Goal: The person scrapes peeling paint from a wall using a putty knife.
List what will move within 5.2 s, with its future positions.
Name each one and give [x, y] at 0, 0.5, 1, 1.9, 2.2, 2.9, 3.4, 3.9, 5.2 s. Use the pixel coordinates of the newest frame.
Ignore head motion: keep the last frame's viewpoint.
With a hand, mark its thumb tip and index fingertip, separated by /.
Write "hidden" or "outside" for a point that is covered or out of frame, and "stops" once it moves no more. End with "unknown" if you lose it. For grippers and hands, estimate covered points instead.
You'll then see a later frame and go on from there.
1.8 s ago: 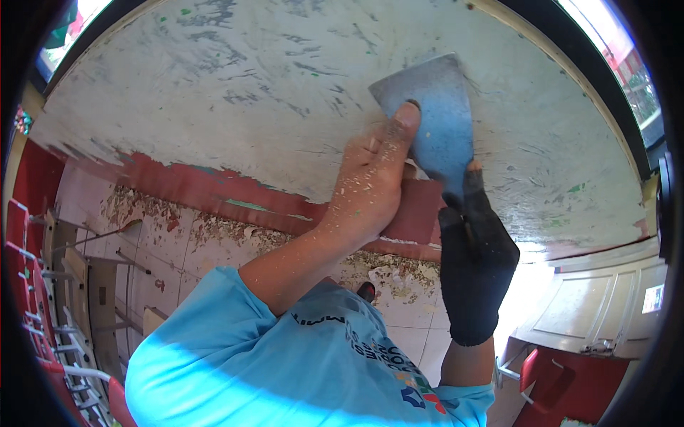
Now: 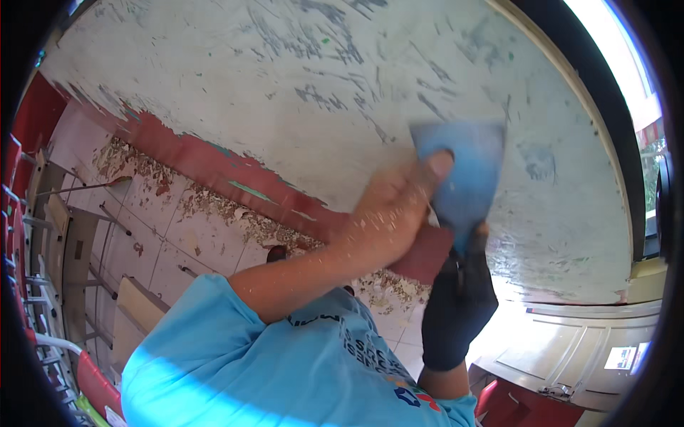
wide metal putty knife: [465, 192] [489, 156] [508, 159] [486, 154] [421, 157] [409, 131] [412, 112] [385, 64] [439, 103]
reddish-brown sandpaper piece: [424, 253] [433, 226] [446, 218] [423, 215] [365, 214] [348, 200] [354, 178] [334, 148] [352, 176]
left hand: [432, 132]/[439, 170] [462, 110]/[462, 164] [485, 117]/[464, 176] [461, 102]/[440, 160] [385, 112]/[387, 165] [354, 74]/[373, 134] [359, 54]/[388, 119] [322, 23]/[370, 76] [361, 20]/[376, 105]
right hand: [453, 261]/[475, 223] [469, 255]/[508, 208] [474, 273]/[510, 220] [466, 257]/[497, 210] [419, 256]/[440, 205] [412, 243]/[441, 185] [408, 243]/[429, 191] [422, 233]/[436, 171] [447, 241]/[479, 172]

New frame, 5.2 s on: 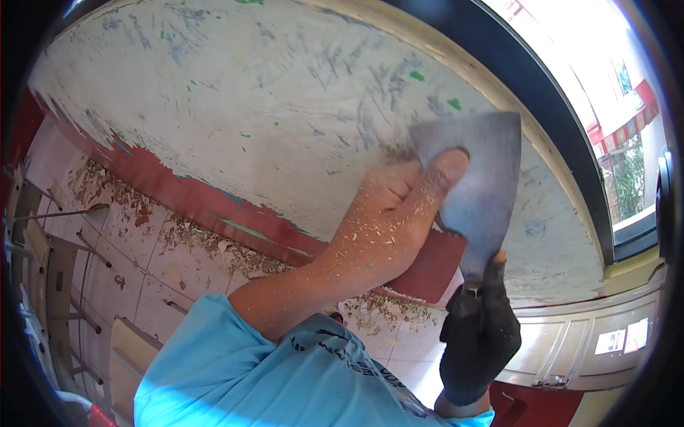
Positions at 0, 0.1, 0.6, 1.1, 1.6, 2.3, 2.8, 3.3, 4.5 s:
wide metal putty knife: [480, 203] [481, 199] [465, 192] [371, 137] [383, 336] [361, 406] [385, 394] [442, 354] [548, 289]
reddish-brown sandpaper piece: [430, 264] [430, 256] [410, 258] [322, 197] [240, 305] [260, 342] [252, 356] [345, 361] [534, 311]
left hand: [446, 141]/[435, 202] [462, 155]/[439, 205] [431, 141]/[435, 163] [324, 91]/[339, 131] [241, 292]/[244, 299] [262, 333]/[262, 336] [254, 349]/[252, 352] [349, 349]/[346, 350] [550, 277]/[541, 280]
right hand: [474, 289]/[497, 244] [473, 286]/[498, 242] [458, 289]/[482, 241] [394, 252]/[426, 189] [385, 345]/[383, 343] [363, 410]/[364, 412] [382, 399]/[382, 403] [443, 368]/[440, 365] [541, 324]/[539, 302]

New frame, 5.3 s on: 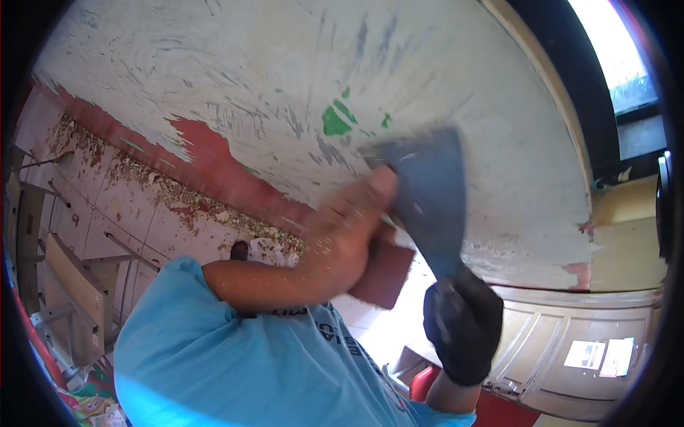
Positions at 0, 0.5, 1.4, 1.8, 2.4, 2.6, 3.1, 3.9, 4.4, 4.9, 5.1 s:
wide metal putty knife: [436, 219] [448, 228] [421, 213] [431, 222] [421, 196] [420, 212] [419, 218] [417, 196] [422, 217] [434, 213] [441, 216]
reddish-brown sandpaper piece: [383, 273] [380, 280] [368, 263] [375, 266] [365, 245] [363, 261] [365, 265] [364, 245] [365, 254] [372, 258] [377, 260]
left hand: [383, 174]/[412, 207] [407, 183]/[412, 238] [388, 159]/[388, 209] [412, 173]/[404, 219] [402, 150]/[378, 199] [401, 154]/[374, 199] [409, 171]/[389, 212] [397, 157]/[383, 201] [404, 168]/[386, 209] [411, 174]/[388, 214] [419, 171]/[398, 214]
right hand: [443, 287]/[429, 273] [459, 307]/[446, 294] [416, 282]/[395, 270] [414, 295]/[402, 272] [387, 276]/[382, 252] [399, 286]/[385, 261] [400, 289]/[388, 268] [384, 277]/[394, 249] [392, 284]/[398, 270] [399, 287]/[403, 279] [403, 291]/[410, 290]

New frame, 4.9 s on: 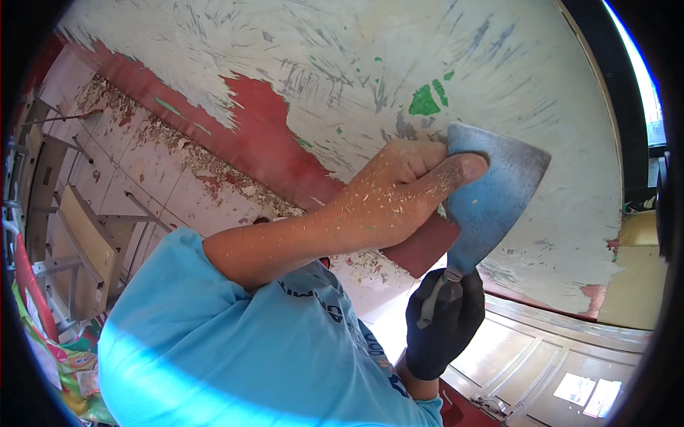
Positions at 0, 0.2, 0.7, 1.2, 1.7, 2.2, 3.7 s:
wide metal putty knife: [483, 210] [490, 214] [491, 211] [490, 201] [472, 206] [473, 206] [451, 214]
reddish-brown sandpaper piece: [423, 244] [430, 246] [431, 244] [427, 235] [415, 236] [415, 241] [401, 239]
left hand: [474, 168]/[442, 204] [483, 166]/[452, 205] [478, 162]/[454, 202] [476, 160]/[445, 202] [463, 155]/[461, 186] [458, 162]/[444, 199] [438, 156]/[406, 198]
right hand: [437, 279]/[440, 273] [439, 284]/[445, 284] [453, 276]/[448, 266] [460, 277]/[446, 272] [447, 273]/[432, 274] [446, 281]/[430, 278] [417, 274]/[414, 264]

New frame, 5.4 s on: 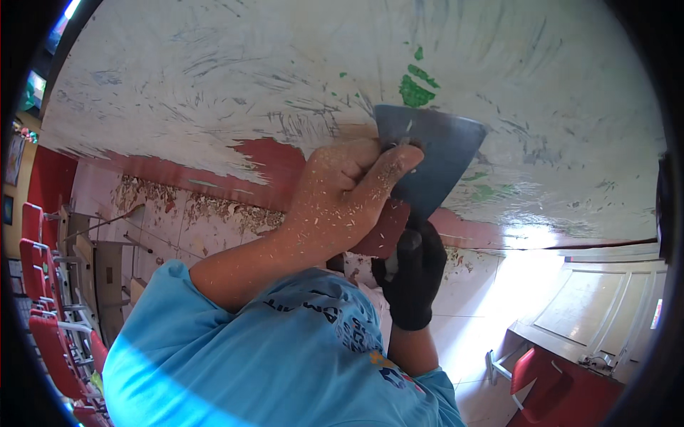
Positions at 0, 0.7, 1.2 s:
left hand: [408, 159]/[396, 182] [400, 151]/[384, 175] [410, 156]/[401, 166]
right hand: [410, 232]/[390, 221] [393, 233]/[388, 223] [406, 239]/[396, 223]

